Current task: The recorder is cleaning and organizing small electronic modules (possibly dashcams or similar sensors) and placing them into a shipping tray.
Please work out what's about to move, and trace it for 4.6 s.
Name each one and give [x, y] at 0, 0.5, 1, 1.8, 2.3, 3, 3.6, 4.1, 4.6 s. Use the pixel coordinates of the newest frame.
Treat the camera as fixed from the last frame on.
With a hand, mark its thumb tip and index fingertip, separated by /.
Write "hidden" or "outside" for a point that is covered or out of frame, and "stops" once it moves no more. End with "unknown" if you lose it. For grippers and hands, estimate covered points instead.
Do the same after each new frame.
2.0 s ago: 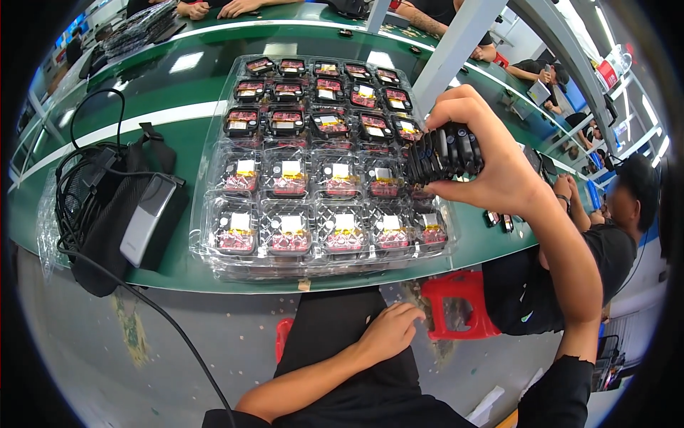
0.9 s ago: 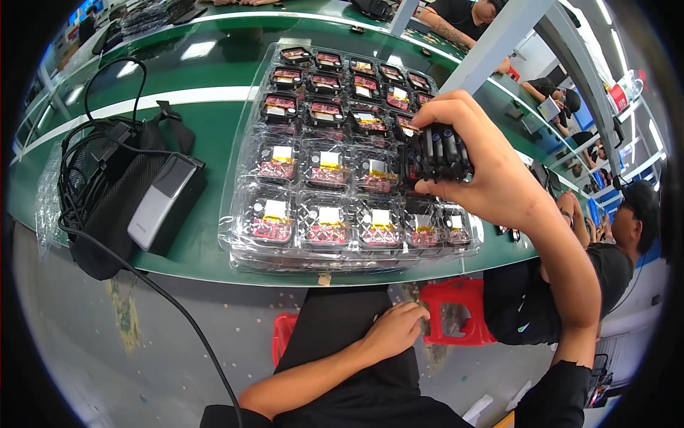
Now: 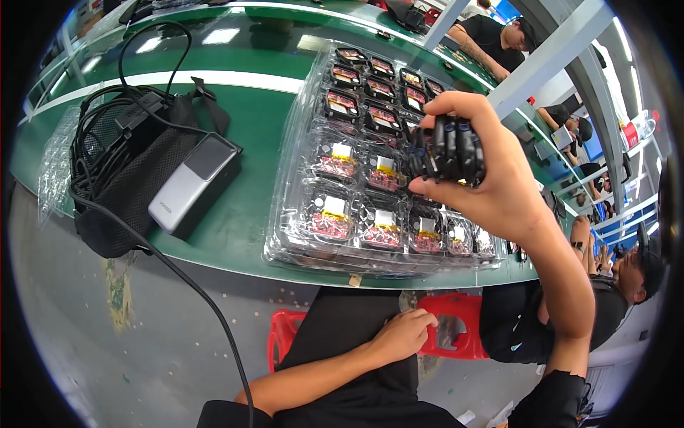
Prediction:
bunch of small black electronic modules: [447, 150] [415, 136] [374, 133] [371, 189] [363, 188] [430, 219] [454, 220] [453, 231] [480, 230]
right hand: [422, 184]/[429, 108] [390, 173]/[390, 96] [353, 182]/[352, 99] [373, 222]/[329, 167] [353, 228]/[349, 160] [407, 273]/[376, 203] [431, 257]/[430, 201] [431, 265]/[418, 214] [450, 262]/[448, 202]

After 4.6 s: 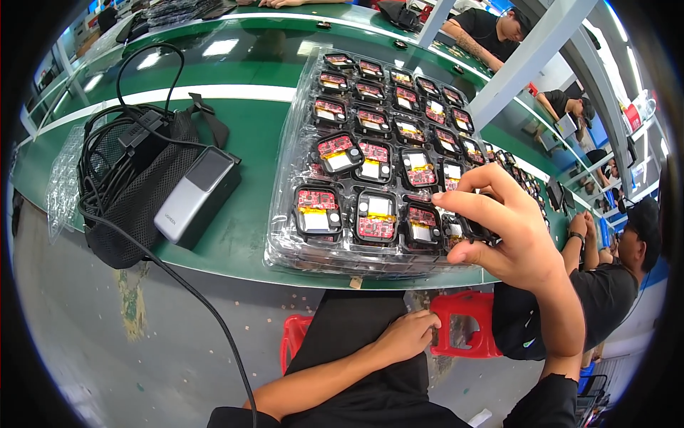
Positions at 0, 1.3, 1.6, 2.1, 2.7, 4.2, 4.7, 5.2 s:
black module with red circuit board: hidden [488, 230] [481, 231] [476, 227] [481, 221] [476, 216] stops
left hand: [430, 332]/[437, 324] [338, 243]/[320, 156] [327, 265]/[313, 150] [312, 278]/[319, 131] [308, 272]/[311, 145] [399, 295]/[405, 270] [402, 302]/[404, 267] [408, 300]/[399, 273]
right hand: [447, 261]/[441, 201] [447, 293]/[482, 230] [445, 288]/[476, 232] [460, 264]/[480, 243] [453, 280]/[480, 231] [430, 312]/[426, 268] [449, 312]/[424, 265] [436, 317]/[429, 264]

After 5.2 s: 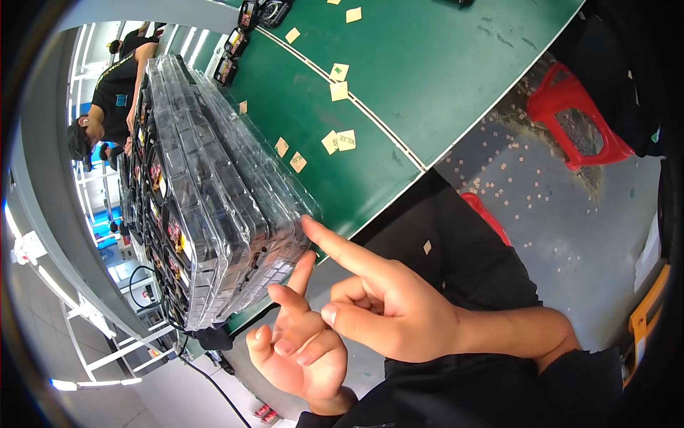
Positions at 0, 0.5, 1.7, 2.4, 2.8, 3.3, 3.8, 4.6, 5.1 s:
left hand: [252, 332]/[303, 255] [254, 339]/[281, 258] [232, 332]/[283, 256] [243, 324]/[280, 254] [235, 339]/[283, 255] [231, 340]/[270, 250] [226, 339]/[265, 250] [241, 325]/[263, 275] [238, 317]/[265, 269]
right hand: [334, 315]/[314, 222] [335, 332]/[300, 233] [336, 333]/[294, 236] [323, 336]/[290, 229] [324, 343]/[286, 230] [341, 309]/[310, 215] [345, 304]/[305, 218] [290, 341]/[251, 233] [290, 351]/[230, 250]

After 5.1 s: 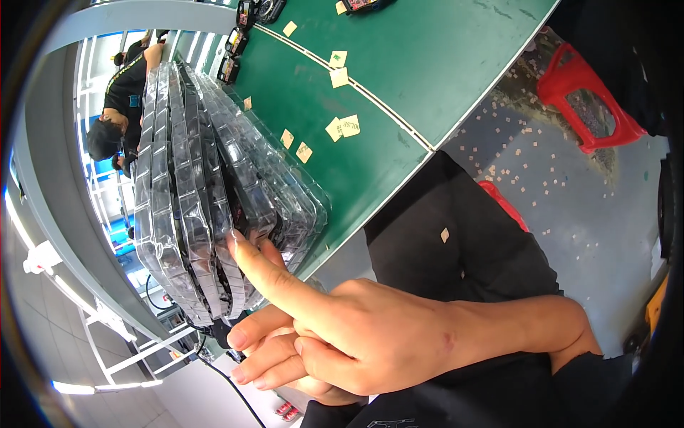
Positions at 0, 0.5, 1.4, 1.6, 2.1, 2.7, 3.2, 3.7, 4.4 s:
stack of clear plastic trays of modules: [214, 198] [211, 200] [219, 196] [223, 198] [230, 197] [226, 191] stops
left hand: [250, 312]/[276, 262] [240, 335]/[229, 345] [235, 338]/[219, 345] [239, 342]/[264, 276] [238, 352]/[268, 257] [238, 360]/[261, 267] [231, 362]/[254, 278] [203, 362]/[252, 268] [210, 367]/[227, 273]
right hand: [302, 345]/[239, 243] [282, 377]/[247, 261] [308, 353]/[253, 236] [309, 356]/[257, 244] [316, 331]/[295, 209] [314, 337]/[277, 211] [317, 333]/[284, 209] [318, 335]/[288, 208] [330, 304]/[283, 217]

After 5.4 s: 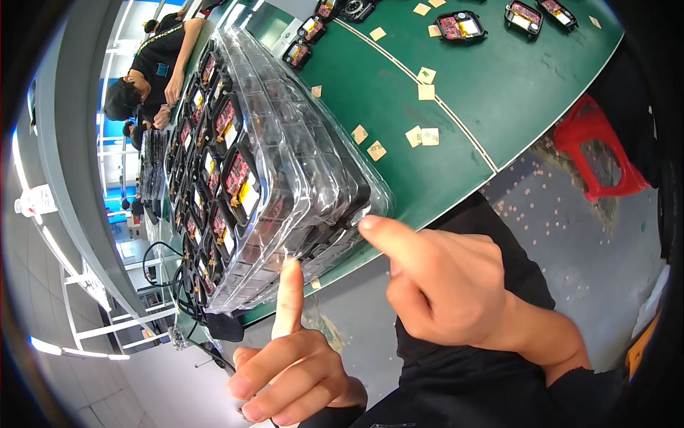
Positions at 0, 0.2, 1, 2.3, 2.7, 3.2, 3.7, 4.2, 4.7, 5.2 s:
stack of clear plastic trays of modules: [273, 177] [273, 177] [273, 177] [273, 177] [273, 177] [273, 177] [273, 177] [273, 177] [301, 184] [301, 184]
left hand: [239, 353]/[287, 251] [247, 354]/[291, 251] [276, 401]/[272, 262] [195, 222]/[227, 206] [211, 240]/[234, 213] [264, 355]/[279, 332] [135, 312]/[144, 312] [211, 231]/[242, 231] [250, 209]/[291, 217] [243, 202]/[284, 198]
right hand: [395, 251]/[352, 210] [402, 267]/[364, 180] [379, 287]/[337, 176] [268, 42]/[274, 78] [251, 34]/[264, 77] outside/[316, 33] [372, 23]/[396, 67] [331, 35]/[385, 79] [328, 46]/[351, 97] [348, 50]/[361, 103]

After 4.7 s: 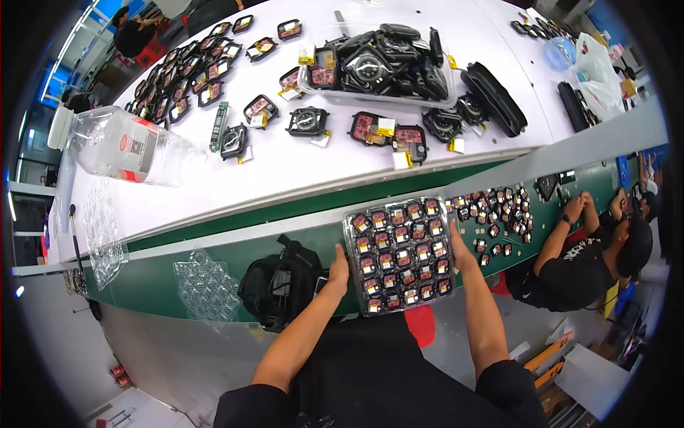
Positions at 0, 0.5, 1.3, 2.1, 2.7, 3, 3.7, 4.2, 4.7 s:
stack of clear plastic trays of modules: [401, 257] [405, 259] [408, 267] [391, 280] [305, 294] [262, 292] [211, 299] [190, 305] [200, 299]
left hand: [337, 244]/[357, 257] [344, 241]/[366, 248] [354, 242]/[378, 242] [315, 244]/[353, 243] [237, 248]/[278, 247] [201, 259]/[236, 253] [183, 279]/[206, 273] [156, 284]/[179, 274] [160, 272]/[185, 268]
right hand: [452, 219]/[432, 227] [456, 226]/[435, 233] [461, 243]/[439, 245] [484, 246]/[455, 240] [416, 255]/[389, 247] [367, 246]/[339, 240] [251, 242]/[242, 242] [236, 241]/[225, 251] [245, 253]/[227, 265]

